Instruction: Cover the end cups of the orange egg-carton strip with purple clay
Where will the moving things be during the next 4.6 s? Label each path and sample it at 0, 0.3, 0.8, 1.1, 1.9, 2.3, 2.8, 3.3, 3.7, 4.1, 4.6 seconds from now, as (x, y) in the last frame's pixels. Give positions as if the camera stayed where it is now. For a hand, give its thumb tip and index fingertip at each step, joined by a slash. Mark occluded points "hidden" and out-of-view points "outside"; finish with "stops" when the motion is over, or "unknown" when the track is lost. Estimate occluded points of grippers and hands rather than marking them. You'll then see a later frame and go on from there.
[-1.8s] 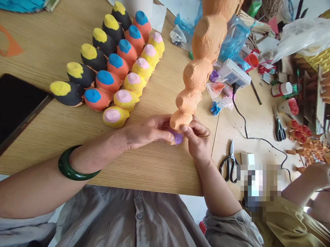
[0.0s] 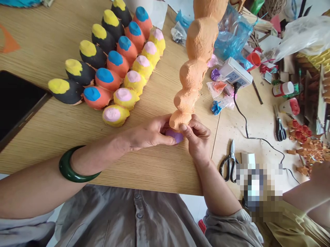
orange egg-carton strip: (192, 77) (192, 78) (196, 81) (195, 79) (187, 94) (187, 98) (188, 98) (187, 97) (193, 89) (194, 62) (174, 61)
left hand: (179, 143)/(188, 124) (181, 141)/(185, 127) (183, 135)/(191, 129) (185, 145)/(192, 131) (187, 134)/(192, 130) (184, 122)/(188, 117) (185, 128)/(188, 119) (185, 129)/(188, 121) (183, 131)/(191, 124) (184, 129)/(189, 122) (183, 120)/(182, 120)
right hand: (180, 125)/(181, 135) (177, 126)/(181, 138) (189, 122)/(187, 132) (186, 126)/(184, 133) (198, 116)/(194, 130) (192, 116)/(188, 126) (192, 115)/(185, 123) (191, 116)/(184, 123) (191, 121)/(189, 120) (190, 125)/(188, 117) (183, 126)/(181, 128)

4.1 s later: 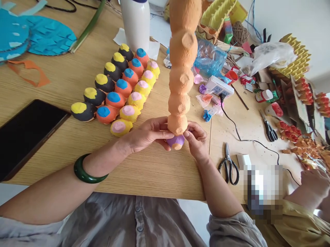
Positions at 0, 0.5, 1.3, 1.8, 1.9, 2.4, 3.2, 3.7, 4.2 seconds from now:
orange egg-carton strip: (180, 84) (166, 84) (179, 91) (187, 91) (175, 91) (175, 91) (167, 92) (172, 91) (172, 90)
left hand: (178, 134)/(183, 128) (176, 127)/(176, 127) (177, 138)/(175, 133) (178, 138)/(178, 134) (178, 141)/(179, 137) (176, 141)/(177, 137) (178, 145)/(183, 133) (178, 138)/(181, 128) (178, 141)/(179, 129)
right hand: (183, 130)/(181, 124) (177, 131)/(176, 134) (175, 135)/(176, 142) (176, 138)/(175, 141) (176, 136)/(176, 139) (177, 135)/(176, 142) (174, 135)/(176, 142) (177, 131)/(176, 142) (174, 132)/(173, 143)

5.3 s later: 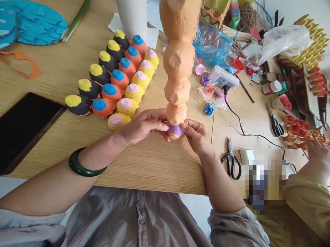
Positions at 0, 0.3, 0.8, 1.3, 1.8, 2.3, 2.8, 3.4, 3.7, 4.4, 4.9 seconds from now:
orange egg-carton strip: (178, 79) (179, 79) (176, 80) (190, 79) (193, 78) (185, 97) (201, 79) (195, 81) (183, 78) (174, 78) (182, 97)
left hand: (173, 128)/(177, 127) (178, 126)/(180, 124) (180, 131)/(178, 130) (176, 117)/(180, 126) (178, 121)/(178, 129) (173, 113)/(172, 116) (179, 123)/(181, 127) (178, 120)/(176, 129) (181, 131)/(179, 130) (179, 131)/(180, 129) (173, 114)/(181, 110)
right hand: (181, 122)/(181, 134) (183, 122)/(181, 131) (178, 126)/(176, 133) (189, 121)/(184, 129) (187, 118)/(180, 125) (187, 120)/(185, 131) (191, 116)/(181, 124) (184, 121)/(180, 131) (178, 125)/(176, 133) (182, 121)/(180, 131) (186, 116)/(185, 124)

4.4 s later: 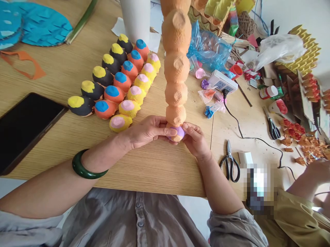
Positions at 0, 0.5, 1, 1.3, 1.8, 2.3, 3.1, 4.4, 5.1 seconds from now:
orange egg-carton strip: (176, 82) (183, 100) (183, 99) (180, 100) (176, 97) stops
small piece of purple clay: hidden hidden hidden hidden hidden hidden (199, 119) (178, 121) (179, 124)
left hand: (180, 133)/(181, 131) (174, 117)/(182, 113) (178, 128)/(181, 111) (178, 123)/(181, 112) (178, 119)/(178, 112) (180, 126)/(179, 115) (178, 123)/(178, 114) (182, 125)/(184, 127) (183, 121)/(178, 131)
right hand: (183, 123)/(180, 133) (187, 118)/(186, 127) (186, 117)/(183, 123) (185, 117)/(182, 123) (188, 125)/(188, 118) (194, 112)/(191, 115) (194, 118)/(197, 117) (180, 128)/(177, 124) (179, 128)/(175, 125)

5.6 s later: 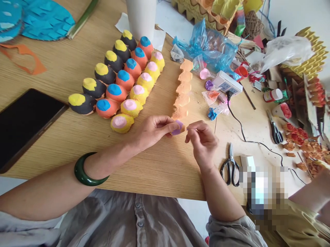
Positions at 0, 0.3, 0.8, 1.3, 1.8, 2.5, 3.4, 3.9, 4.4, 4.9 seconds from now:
orange egg-carton strip: (182, 98) (182, 98) (183, 97) (187, 100) (189, 100) (190, 99) (189, 98) (188, 99) (184, 96) (187, 97)
small piece of purple clay: (191, 122) (196, 120) (194, 131) hidden hidden hidden hidden hidden hidden hidden
left hand: (187, 122)/(182, 130) (183, 121)/(181, 128) (177, 117)/(174, 122) (182, 124)/(180, 130) (188, 128)/(177, 129) (177, 133)/(195, 121) (175, 133)/(188, 120) (187, 135)/(185, 132) (188, 136)/(181, 139) (189, 133)/(177, 139)
right hand: (189, 128)/(187, 131) (195, 121)/(196, 120) (192, 118)/(187, 126) (195, 120)/(195, 128) (193, 120)/(194, 128) (196, 117)/(197, 124) (194, 116)/(193, 119) (192, 116)/(195, 129) (194, 121)/(193, 134) (194, 120)/(193, 134)

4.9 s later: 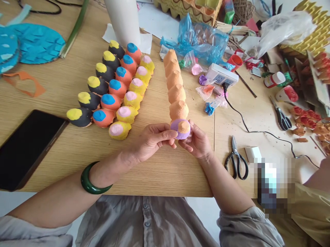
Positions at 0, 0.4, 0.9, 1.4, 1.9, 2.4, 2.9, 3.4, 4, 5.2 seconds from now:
orange egg-carton strip: (176, 96) (179, 92) (179, 93) (176, 94) (178, 95) (174, 96) (175, 94) (177, 98) (176, 94) (183, 91)
left hand: (182, 132)/(173, 139) (184, 135)/(181, 138) (179, 130)/(178, 141) (180, 135)/(177, 136) (183, 141)/(179, 133) (182, 133)/(178, 138) (181, 131)/(173, 141) (186, 139)/(181, 134) (179, 128)/(172, 140) (176, 125)/(175, 139)

